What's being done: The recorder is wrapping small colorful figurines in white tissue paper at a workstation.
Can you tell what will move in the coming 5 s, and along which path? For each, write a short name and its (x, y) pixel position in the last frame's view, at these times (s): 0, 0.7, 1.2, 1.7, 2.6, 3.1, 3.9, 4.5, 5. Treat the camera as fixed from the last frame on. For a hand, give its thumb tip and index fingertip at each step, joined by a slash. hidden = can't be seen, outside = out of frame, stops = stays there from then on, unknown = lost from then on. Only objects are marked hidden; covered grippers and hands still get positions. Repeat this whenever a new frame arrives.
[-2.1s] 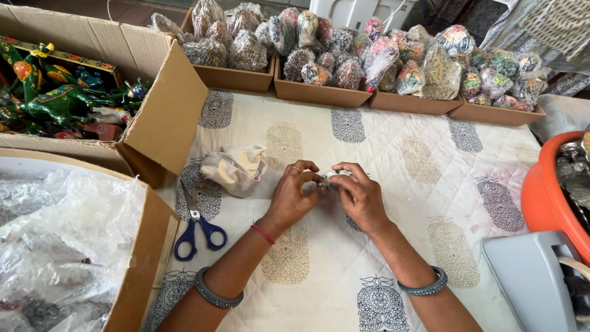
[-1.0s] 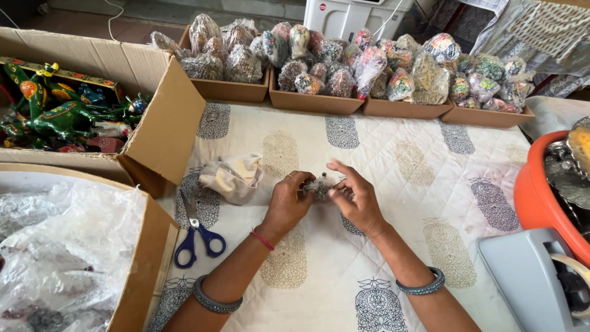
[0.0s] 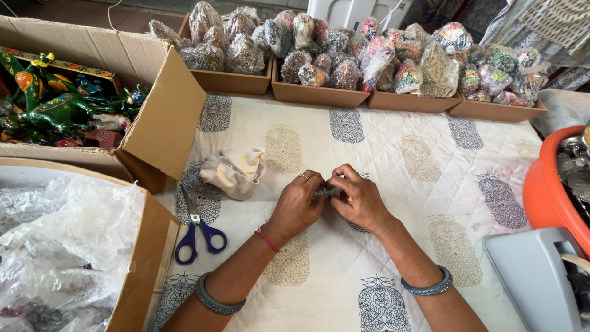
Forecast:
left hand: (322, 196)/(322, 184) (317, 189)/(320, 180) (315, 190)/(325, 181) (311, 187)/(317, 176) (314, 191)/(324, 185) (313, 190)/(320, 183) (314, 192)/(320, 183) (318, 191)/(313, 171) (317, 191)/(321, 183)
right hand: (333, 201)/(331, 186) (337, 190)/(332, 174) (334, 188)/(334, 172) (332, 187)/(331, 178) (330, 192)/(332, 184) (329, 190)/(327, 175) (331, 194)/(327, 177) (332, 194)/(326, 184) (333, 196)/(328, 186)

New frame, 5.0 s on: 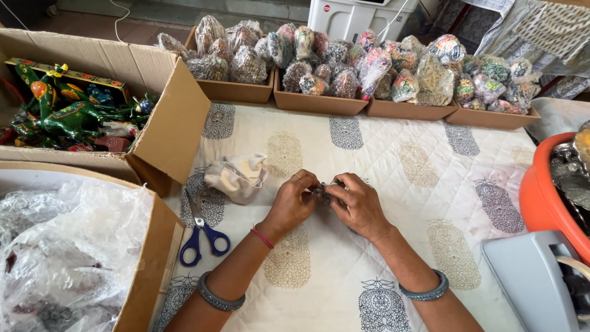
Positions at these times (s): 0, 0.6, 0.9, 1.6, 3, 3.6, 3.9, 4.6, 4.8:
small figurine in clear plastic wrap: (322, 192) (328, 191) (326, 192) (327, 192) (325, 189) (332, 181) (328, 182) stops
left hand: (317, 195)/(321, 187) (323, 195)/(321, 185) (317, 194)/(319, 181) (314, 196)/(323, 186) (318, 194)/(322, 189) (316, 185)/(313, 167) (328, 193)/(321, 174) (331, 194)/(323, 178) (330, 194)/(323, 178)
right hand: (333, 200)/(328, 190) (332, 196)/(336, 163) (334, 197)/(334, 166) (329, 195)/(331, 189) (335, 186)/(339, 174) (342, 183)/(348, 161) (338, 186)/(342, 163) (332, 190)/(337, 185) (333, 190)/(338, 187)

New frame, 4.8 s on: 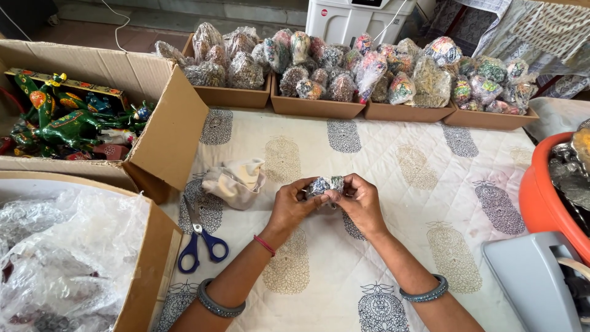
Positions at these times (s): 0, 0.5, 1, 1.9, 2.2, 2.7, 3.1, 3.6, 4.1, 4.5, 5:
left hand: (326, 197)/(320, 181) (319, 194)/(315, 179) (323, 199)/(322, 184) (318, 189)/(320, 177) (319, 192)/(323, 180) (329, 198)/(326, 176) (321, 197)/(326, 180) (317, 192)/(327, 192) (317, 188)/(329, 196) (317, 195)/(328, 200) (322, 198)/(331, 192)
right hand: (329, 193)/(335, 190) (338, 190)/(334, 186) (331, 196)/(327, 186) (339, 187)/(332, 181) (332, 196)/(330, 180) (333, 195)/(330, 182) (328, 201)/(326, 183) (320, 201)/(324, 182) (319, 202)/(322, 171) (326, 196)/(324, 178) (322, 203)/(325, 167)

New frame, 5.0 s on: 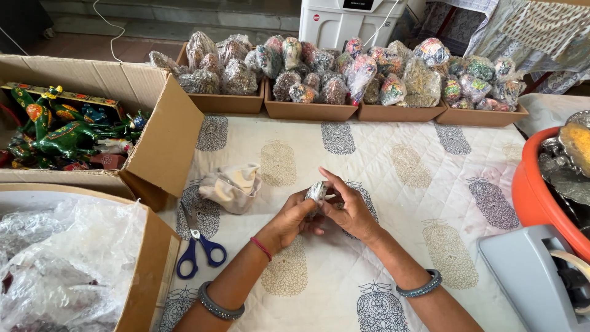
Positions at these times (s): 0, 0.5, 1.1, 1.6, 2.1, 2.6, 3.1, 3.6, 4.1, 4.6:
left hand: (317, 200)/(326, 194) (315, 206)/(322, 186) (307, 185)/(329, 195) (313, 187)/(325, 185) (320, 197)/(321, 186) (317, 198)/(315, 178) (316, 199)/(318, 186) (318, 198)/(319, 189) (318, 203)/(319, 201) (317, 200)/(321, 192)
right hand: (316, 205)/(319, 169) (317, 214)/(311, 187) (317, 207)/(318, 187) (332, 195)/(330, 171) (328, 195)/(327, 173) (323, 198)/(324, 169) (325, 196)/(323, 179) (326, 198)/(325, 180) (326, 199)/(327, 182) (327, 199)/(323, 175)

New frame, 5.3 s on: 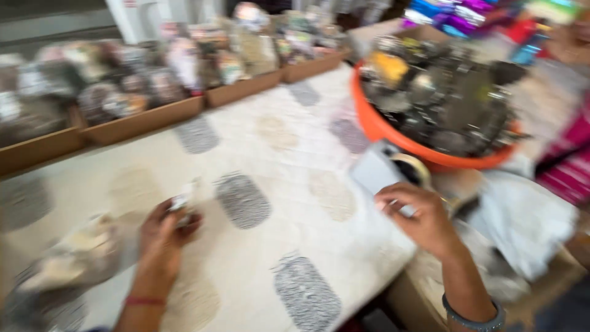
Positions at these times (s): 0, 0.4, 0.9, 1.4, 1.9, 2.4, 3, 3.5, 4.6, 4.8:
small figurine in clear plastic wrap: (183, 205) (183, 203) (187, 205) (187, 206) (189, 205) (197, 200) (198, 194) (203, 197) (197, 196) (197, 195)
piece of clear adhesive tape: hidden hidden hidden (457, 199) (463, 220) (362, 208) (210, 189) (210, 190) (213, 193) hidden
left hand: (181, 209)/(178, 201) (181, 210)/(176, 206) (183, 211)/(180, 205) (184, 213)/(181, 207) (185, 212)/(182, 206) (196, 209)/(193, 197) (201, 204)/(193, 190) (204, 206)/(198, 192) (186, 198)/(198, 200) (185, 197)/(195, 198)
right hand: (378, 215)/(373, 203) (457, 195)/(454, 190) (447, 202)/(442, 194) (462, 204)/(459, 200) (473, 228)/(466, 225) (411, 233)/(405, 225) (213, 189)/(215, 194) (213, 189)/(219, 195) (210, 198)/(220, 185) (204, 206)/(210, 183)

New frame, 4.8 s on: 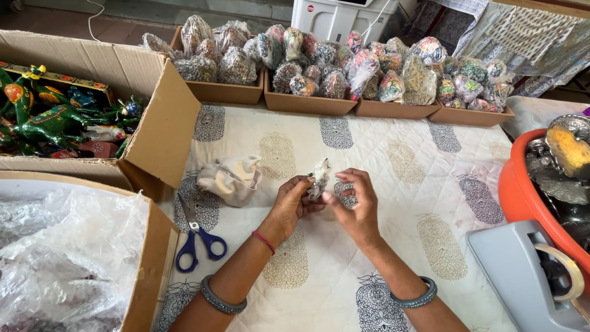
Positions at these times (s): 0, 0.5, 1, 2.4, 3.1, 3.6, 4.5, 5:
small figurine in clear plastic wrap: (318, 181) (323, 184) (323, 191) (325, 193) (322, 196) (323, 196) (310, 201) (311, 201)
left hand: (310, 178)/(315, 182) (315, 181)/(317, 184) (319, 199)/(317, 182) (316, 202)/(320, 188) (315, 203)/(321, 190) (316, 205)/(323, 191) (312, 206)/(312, 196) (310, 206)/(311, 194)
right hand: (327, 193)/(338, 176) (326, 194)/(333, 175) (331, 195)/(330, 178) (333, 205)/(334, 198) (331, 199)/(334, 193) (332, 204)/(330, 195) outside (583, 319)/(574, 307)

